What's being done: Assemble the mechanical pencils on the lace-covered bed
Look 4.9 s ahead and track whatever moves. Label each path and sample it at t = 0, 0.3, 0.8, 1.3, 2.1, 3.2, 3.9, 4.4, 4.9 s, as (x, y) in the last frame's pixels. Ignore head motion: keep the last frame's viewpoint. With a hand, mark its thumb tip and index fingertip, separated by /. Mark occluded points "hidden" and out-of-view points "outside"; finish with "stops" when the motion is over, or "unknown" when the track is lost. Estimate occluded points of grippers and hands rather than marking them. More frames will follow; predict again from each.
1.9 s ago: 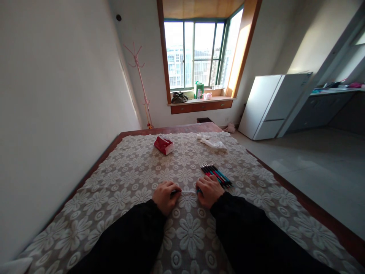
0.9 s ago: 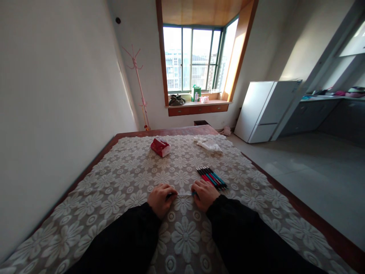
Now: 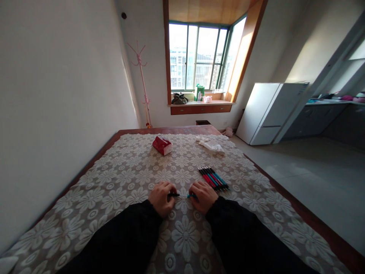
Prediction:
black pencil grip section: (174, 196) (179, 194) (178, 195) (182, 197) (180, 193) stops
left hand: (171, 198)/(175, 195) (175, 196)/(180, 195) (177, 196)/(181, 196) (180, 198)/(185, 198) (177, 195)/(181, 195) (177, 194)/(180, 194) (176, 193)/(180, 194) (176, 195)/(180, 194) (174, 192)/(180, 192)

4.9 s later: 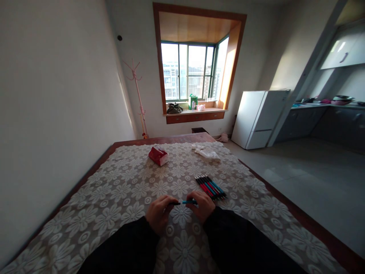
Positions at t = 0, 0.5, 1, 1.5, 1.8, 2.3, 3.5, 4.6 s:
blue mechanical pencil: (188, 202) (185, 203) (184, 205) (183, 205) (183, 206) (182, 206) (183, 204) (204, 184)
right hand: (188, 205)/(188, 202) (185, 205)/(187, 202) (182, 206)/(187, 206) (185, 205)/(188, 208) (184, 205)/(186, 207) (183, 206)/(186, 208) (187, 201)/(190, 206) (210, 192)/(209, 180)

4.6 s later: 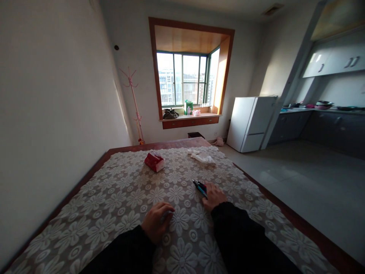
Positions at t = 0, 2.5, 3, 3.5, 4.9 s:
bunch of colored mechanical pencils: (204, 190) (149, 201) (151, 196) (150, 204) (161, 186)
left hand: (170, 214)/(174, 214) (169, 202)/(169, 201) (166, 199)/(166, 197) (168, 204)/(164, 211) (164, 198)/(155, 182)

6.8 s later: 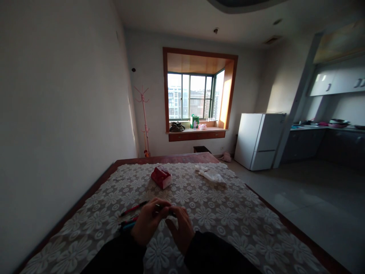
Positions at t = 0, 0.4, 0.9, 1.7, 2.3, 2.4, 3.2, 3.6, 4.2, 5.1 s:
blue mechanical pencil: (161, 209) (171, 213) (170, 221) (171, 217) (172, 219) (172, 218) (171, 220) (175, 217) hidden hidden
black pencil grip section: (157, 208) (166, 214) (166, 216) (165, 219) (167, 221) (166, 219) (167, 221) (169, 220) (163, 216) (165, 217)
left hand: (169, 208)/(170, 207) (170, 220)/(169, 217) (165, 218)/(165, 227) (167, 220)/(169, 219) (166, 222)/(169, 221) (166, 222)/(169, 218) (165, 217)/(166, 224) (167, 218)/(168, 221) (160, 214)/(163, 217) (163, 215)/(164, 216)
right hand: (167, 220)/(167, 212) (176, 216)/(175, 217) (175, 222)/(174, 222) (173, 220)/(174, 221) (172, 222)/(172, 220) (172, 221)/(172, 220) (173, 221)/(174, 221) (178, 217)/(175, 219) (184, 213)/(182, 214) (184, 210)/(182, 211)

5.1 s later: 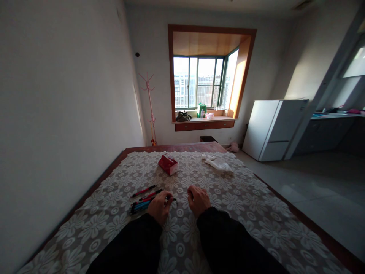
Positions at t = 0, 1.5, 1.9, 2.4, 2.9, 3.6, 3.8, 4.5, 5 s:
blue mechanical pencil: hidden hidden (191, 198) (187, 199) (183, 199) (188, 207) (188, 208) (183, 202) (183, 202)
black pencil grip section: (172, 199) (172, 206) (171, 205) (173, 208) (174, 204) stops
left hand: (171, 198)/(172, 199) (174, 209)/(177, 205) (175, 209)/(178, 208) (169, 212)/(177, 205) (171, 204)/(177, 204) (174, 208)/(178, 208) (177, 209)/(178, 208) (172, 209)/(176, 208) (174, 209)/(176, 209)
right hand: (191, 195)/(188, 195) (186, 207)/(184, 207) (191, 199)/(187, 194) (192, 199)/(184, 196) (186, 199)/(182, 200) (183, 209)/(180, 208) (184, 211)/(180, 208) (191, 208)/(186, 204) (188, 208)/(184, 205)

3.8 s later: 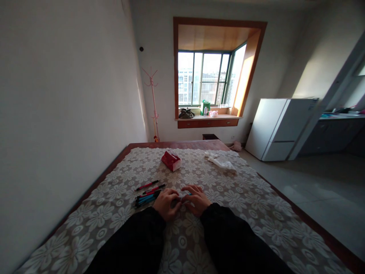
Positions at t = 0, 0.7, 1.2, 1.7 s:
blue mechanical pencil: (190, 202) (185, 197) stops
left hand: (179, 203)/(181, 202) (175, 203)/(178, 202) (176, 203)/(179, 203) (175, 199)/(180, 194)
right hand: (186, 205)/(182, 203) (193, 202)/(188, 199) (190, 202)/(186, 200) (190, 198)/(187, 197)

